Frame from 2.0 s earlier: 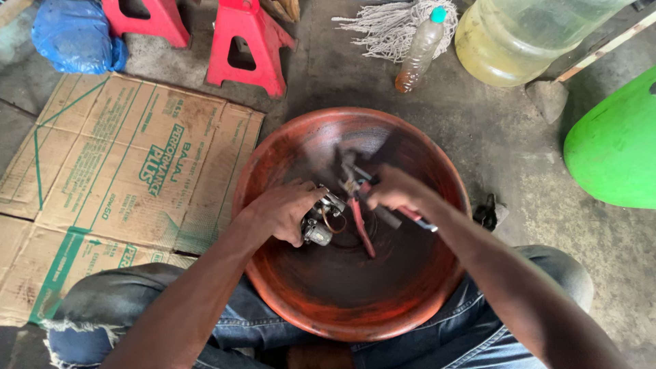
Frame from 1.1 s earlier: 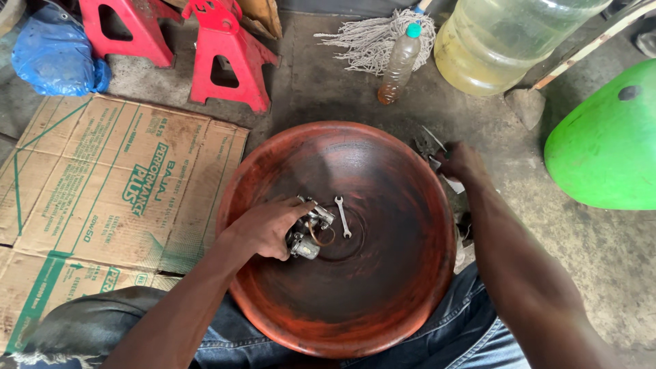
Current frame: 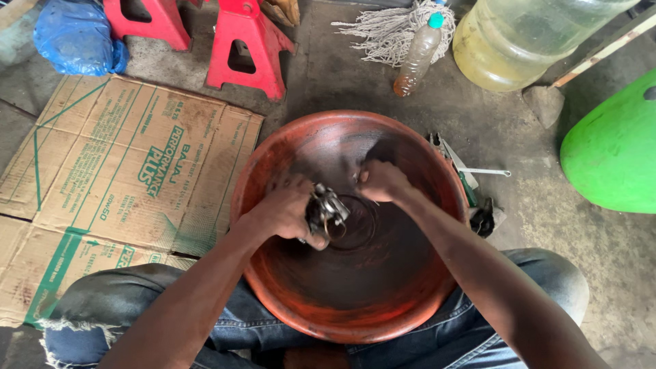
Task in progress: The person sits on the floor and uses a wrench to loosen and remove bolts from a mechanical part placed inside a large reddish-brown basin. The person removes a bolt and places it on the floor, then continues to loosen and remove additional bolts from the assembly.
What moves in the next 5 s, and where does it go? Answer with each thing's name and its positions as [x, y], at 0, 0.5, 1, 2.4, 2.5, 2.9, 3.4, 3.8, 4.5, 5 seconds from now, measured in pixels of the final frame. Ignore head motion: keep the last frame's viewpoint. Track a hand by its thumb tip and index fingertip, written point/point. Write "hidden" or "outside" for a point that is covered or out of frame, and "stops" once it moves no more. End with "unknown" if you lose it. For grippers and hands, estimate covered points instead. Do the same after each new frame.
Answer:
metal carburetor assembly: [326, 212] [332, 202] [337, 201] [334, 200] [334, 200] [335, 200] [336, 204] [336, 205] [336, 204] [334, 199]
small silver open-end wrench: [361, 200] [367, 193] [370, 213] [378, 205] [366, 215] [362, 219] [359, 204] [360, 204] [361, 228] [341, 225]
left hand: [319, 252]/[306, 190] [310, 227]/[325, 192] [334, 225]/[329, 165] [338, 219]/[317, 177] [337, 219]/[315, 178] [337, 218]/[315, 176] [338, 223]/[316, 176] stops
right hand: [356, 188]/[358, 182] [374, 192]/[366, 188] [364, 202]/[358, 209] [373, 201]/[365, 196] [361, 204]/[354, 209] [352, 201]/[351, 215] [364, 202]/[363, 217] [369, 197]/[368, 204] [353, 208]/[352, 217] [349, 208]/[337, 215]

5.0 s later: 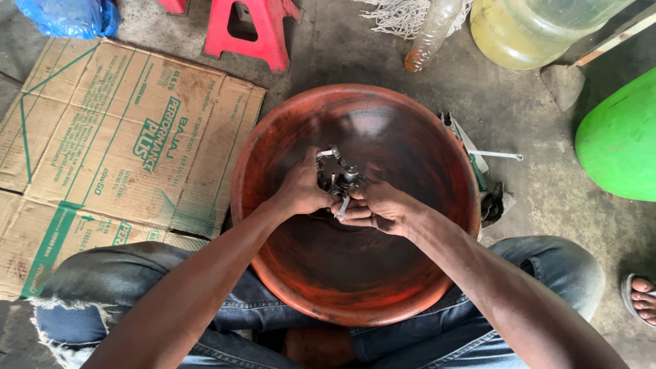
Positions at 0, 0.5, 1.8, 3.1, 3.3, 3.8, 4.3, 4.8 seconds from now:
small silver open-end wrench: [344, 206] [367, 170] [357, 165] [352, 164] stops
right hand: [353, 189]/[340, 196] [375, 163]/[374, 167] [358, 181]/[360, 180] [357, 181]/[359, 175] [361, 176]/[362, 170] [361, 179]/[366, 175] [357, 180]/[363, 179] [359, 179]/[364, 173]

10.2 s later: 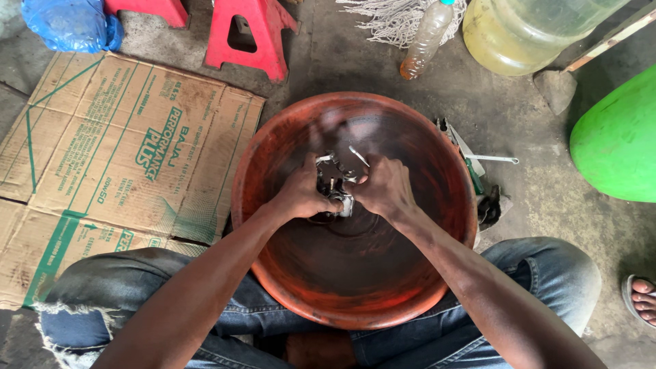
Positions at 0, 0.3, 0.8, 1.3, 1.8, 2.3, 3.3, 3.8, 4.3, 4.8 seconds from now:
metal carburetor assembly: [334, 189] [334, 188] [335, 188] [334, 187] [337, 188] [337, 188] [320, 198] [328, 193] [322, 198] [321, 194]
small silver open-end wrench: [360, 158] [354, 161] [355, 161] [357, 161] [372, 153] [375, 151] [346, 214] [341, 211] [348, 180] [340, 221]
small dark bolt: hidden hidden hidden hidden [360, 176] hidden hidden [382, 189] stops
left hand: [339, 211]/[318, 162] [339, 209]/[318, 161] [340, 210]/[318, 161] [339, 209]/[318, 163] [340, 211]/[317, 160] [339, 210]/[318, 159] [310, 203]/[334, 171] [316, 233]/[330, 177] [319, 226]/[333, 171] [313, 228]/[327, 174]
right hand: [355, 181]/[359, 164] [359, 187]/[360, 176] [359, 185]/[359, 175] [355, 188]/[359, 163] [363, 181]/[369, 178] [361, 165]/[377, 174] [348, 211]/[350, 224] [346, 213]/[344, 224] [360, 179]/[355, 181] [333, 210]/[332, 224]

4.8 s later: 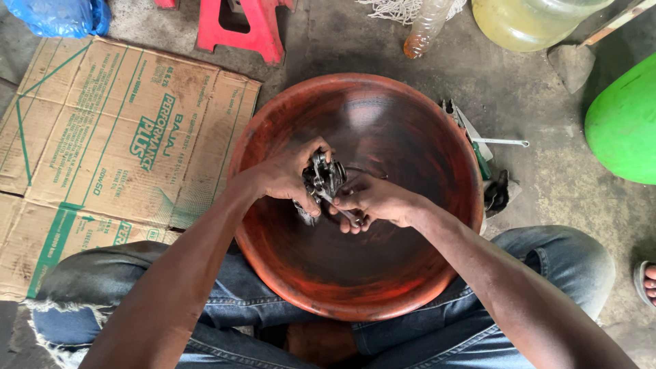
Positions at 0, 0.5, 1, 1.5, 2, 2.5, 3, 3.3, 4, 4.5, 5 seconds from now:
small silver open-end wrench: [341, 209] [332, 195] [345, 213] [334, 182] [336, 176] [344, 168] [347, 165] [339, 173] [334, 171] [337, 173] [343, 173]
right hand: [333, 198]/[333, 212] [337, 197]/[336, 207] [334, 201]/[334, 211] [339, 174]/[340, 176] [353, 182]/[336, 159] [349, 169]/[349, 160] [327, 198]/[325, 186] [326, 198]/[320, 192] [327, 196]/[321, 191] [328, 196]/[322, 190] [330, 196]/[327, 187]

